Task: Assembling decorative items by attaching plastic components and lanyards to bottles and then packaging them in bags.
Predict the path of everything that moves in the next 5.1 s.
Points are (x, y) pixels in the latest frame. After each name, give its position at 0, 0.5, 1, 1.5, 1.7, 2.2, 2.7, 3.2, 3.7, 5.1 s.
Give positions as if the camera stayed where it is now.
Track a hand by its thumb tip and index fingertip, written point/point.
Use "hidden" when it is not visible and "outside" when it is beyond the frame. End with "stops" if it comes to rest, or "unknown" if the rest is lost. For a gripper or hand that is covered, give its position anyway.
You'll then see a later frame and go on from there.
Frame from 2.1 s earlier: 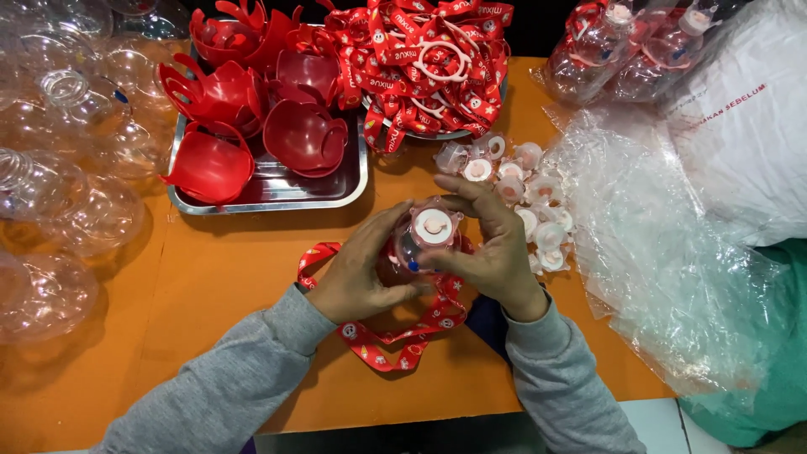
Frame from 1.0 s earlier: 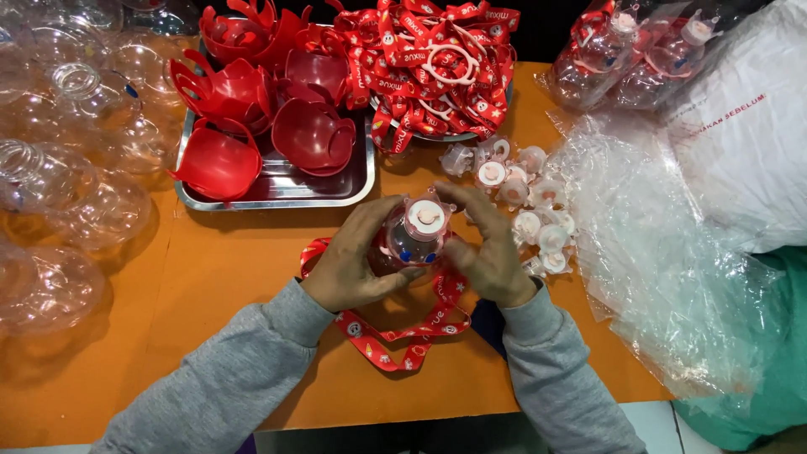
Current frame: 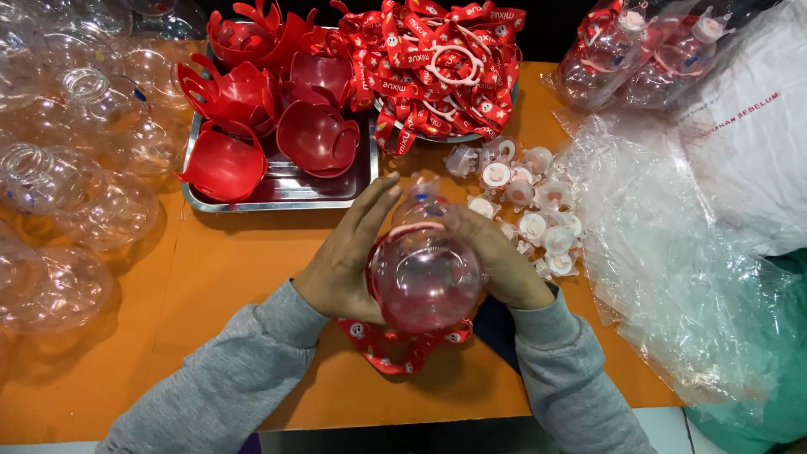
clear bottle with red cape and lanyard: (424, 262) (402, 231) (414, 230) (424, 232) (425, 234) (424, 233) (427, 233) (434, 245) stops
left hand: (419, 323)/(402, 189) (408, 283)/(389, 207) (407, 287)/(391, 183) (420, 278)/(410, 221) (419, 276)/(406, 239) (428, 281)/(409, 223) (376, 263)/(398, 226) (372, 241)/(386, 189) (364, 225)/(378, 202) (359, 233)/(376, 213)
right hand: (444, 205)/(417, 206) (455, 211)/(439, 249) (418, 285)/(419, 217) (421, 293)/(443, 178) (429, 292)/(446, 180) (431, 303)/(447, 171) (431, 299)/(444, 180) (588, 214)/(549, 178) (616, 238)/(592, 235) (672, 365)/(725, 369)

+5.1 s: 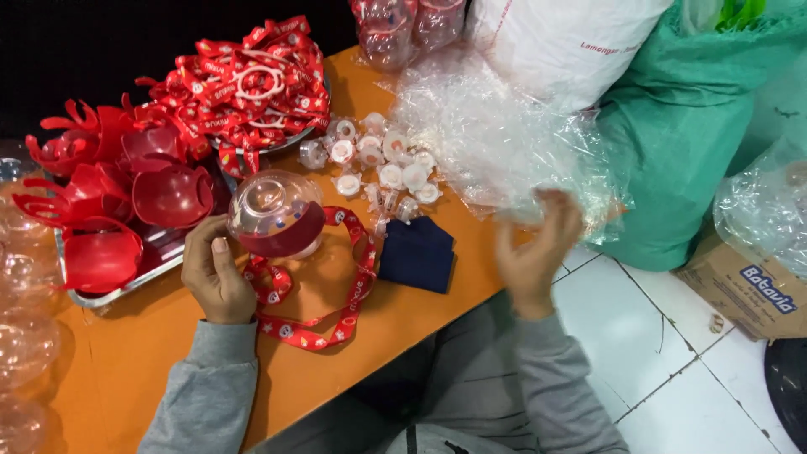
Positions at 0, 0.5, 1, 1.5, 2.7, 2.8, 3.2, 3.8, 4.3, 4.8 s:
clear plastic bag: hidden (530, 146) (497, 131) (306, 134) (278, 206) (273, 199) (192, 119) (239, 51) (278, 66) (146, 88)
left hand: (214, 241)/(229, 221) (223, 238)/(232, 226) (204, 271)/(199, 238) (222, 197)/(251, 180) (255, 181)/(251, 182) (248, 184)/(247, 199) (135, 153)/(152, 152) (212, 176)/(209, 177) (236, 180)/(230, 175) (233, 185)/(234, 164)
right hand: (508, 213)/(532, 194) (566, 187)/(559, 179) (528, 173)/(525, 166) (356, 169)/(381, 79) (195, 68)/(231, 92) (212, 13)/(224, 28) (274, 173)/(277, 154) (363, 72)/(299, 126) (343, 128)/(317, 139) (353, 123)/(307, 124)

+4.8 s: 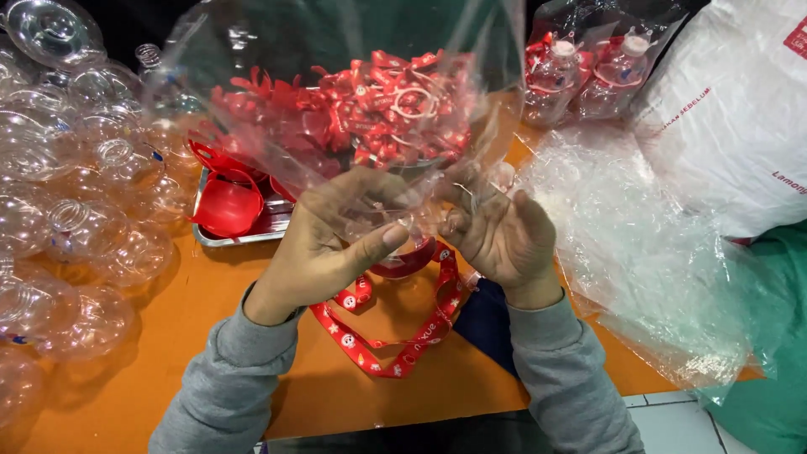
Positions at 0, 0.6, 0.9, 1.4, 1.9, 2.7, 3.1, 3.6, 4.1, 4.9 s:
clear bottle with red cape and lanyard: (400, 245) (400, 245) (400, 245) (400, 245) (400, 245) (400, 245) (400, 245) (390, 230) stops
clear plastic bag: (359, 107) (496, 185) (442, 296) (481, 271) (583, 232) (506, 122) (442, 123) (401, 123) (379, 133) (367, 157)
left hand: (406, 228)/(408, 204) (383, 262)/(424, 189) (385, 193)/(415, 172) (374, 190)/(382, 167) (400, 216)/(417, 198) (372, 211)/(388, 187) (356, 239)/(368, 192) (363, 266)/(348, 203) (384, 268)/(360, 197) (382, 265)/(353, 195)
right hand: (518, 192)/(468, 174) (449, 232)/(447, 170) (438, 230)/(412, 198) (492, 205)/(455, 207) (479, 204)/(441, 195) (451, 203)/(448, 189) (431, 199)/(427, 190) (451, 185)/(434, 169) (391, 250)/(406, 180) (392, 261)/(410, 186)

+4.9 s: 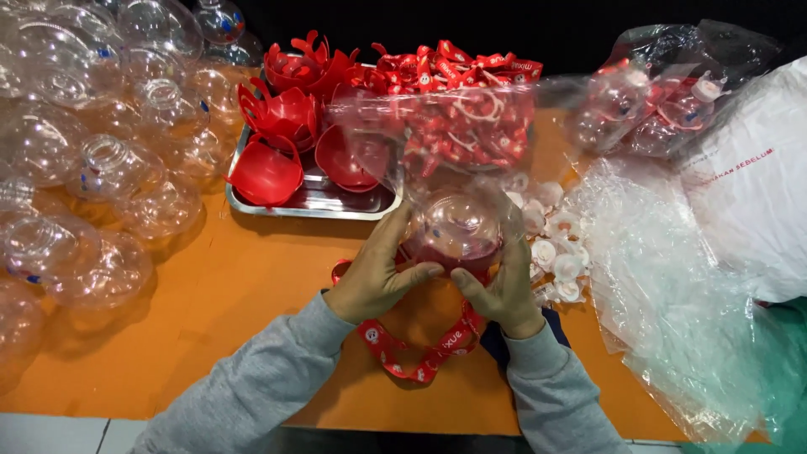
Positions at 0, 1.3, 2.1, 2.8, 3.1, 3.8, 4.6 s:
clear bottle with red cape and lanyard: (454, 233) (452, 229) (451, 232) (445, 230) (446, 232) (433, 235) (429, 236)
clear plastic bag: (448, 151) (442, 148) (450, 164) (443, 165) (443, 162) (434, 174) (429, 174)
left hand: (441, 268)/(419, 188) (452, 277)/(434, 199) (462, 284)/(427, 177) (454, 285)/(430, 179) (453, 289)/(435, 188) (446, 298)/(429, 184) (381, 227)/(389, 247)
right hand: (455, 267)/(486, 191) (483, 262)/(490, 195) (501, 251)/(465, 212) (482, 254)/(471, 201) (484, 257)/(478, 195) (455, 268)/(459, 201) (480, 222)/(460, 253)

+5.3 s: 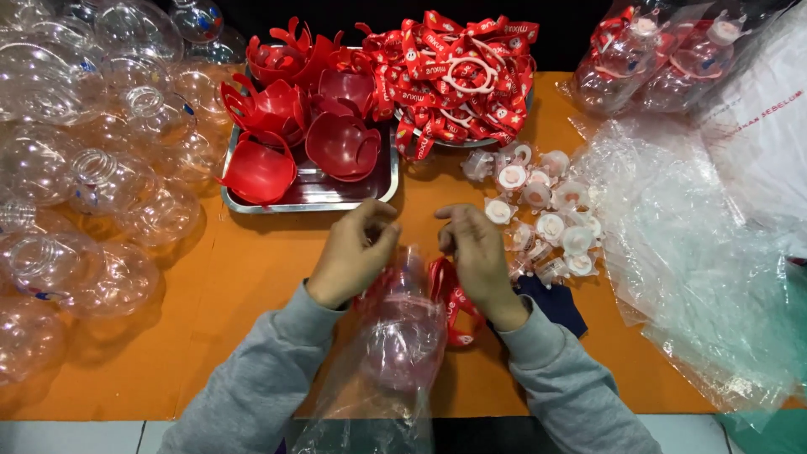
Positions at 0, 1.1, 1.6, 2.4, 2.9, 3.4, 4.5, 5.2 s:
clear bottle with red cape and lanyard: (403, 328) (414, 266) (438, 196) (430, 222) stops
clear plastic bag: (378, 372) (395, 265) (445, 129) (430, 176) (434, 177) (441, 183) (439, 209) (439, 216)
left hand: (394, 226)/(395, 215) (348, 211)/(396, 238) (446, 249)/(419, 178) (426, 271)/(415, 204) (382, 228)/(387, 224) (384, 231)/(385, 232) (381, 256)/(379, 239) (383, 246)/(384, 243)
right hand: (461, 206)/(437, 215) (458, 246)/(439, 249) (476, 202)/(488, 154) (448, 286)/(466, 170) (475, 226)/(476, 225) (461, 224)/(469, 234) (465, 247)/(478, 239) (465, 231)/(468, 240)

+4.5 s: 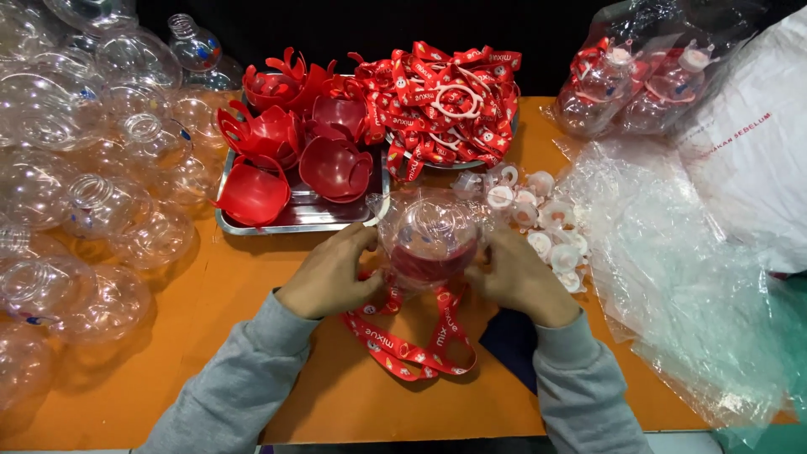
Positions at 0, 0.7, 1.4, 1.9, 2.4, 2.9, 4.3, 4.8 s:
clear bottle with red cape and lanyard: (432, 242) (432, 242) (429, 238) (430, 235) (430, 227) (419, 245) (420, 264) (418, 251)
clear plastic bag: (432, 227) (431, 231) (430, 236) (435, 231) (434, 225) (424, 239) (420, 251) (418, 239)
left hand: (377, 273)/(374, 257) (378, 264)/(379, 260) (381, 269)/(387, 270) (408, 282)/(389, 231) (392, 291)/(390, 191) (414, 290)/(393, 193) (377, 216)/(390, 200) (377, 221)/(389, 204)
right hand: (458, 264)/(471, 255) (457, 248)/(461, 256) (456, 256)/(470, 264) (497, 219)/(462, 244) (526, 250)/(469, 202) (446, 286)/(455, 193) (457, 206)/(469, 191) (462, 223)/(485, 156)

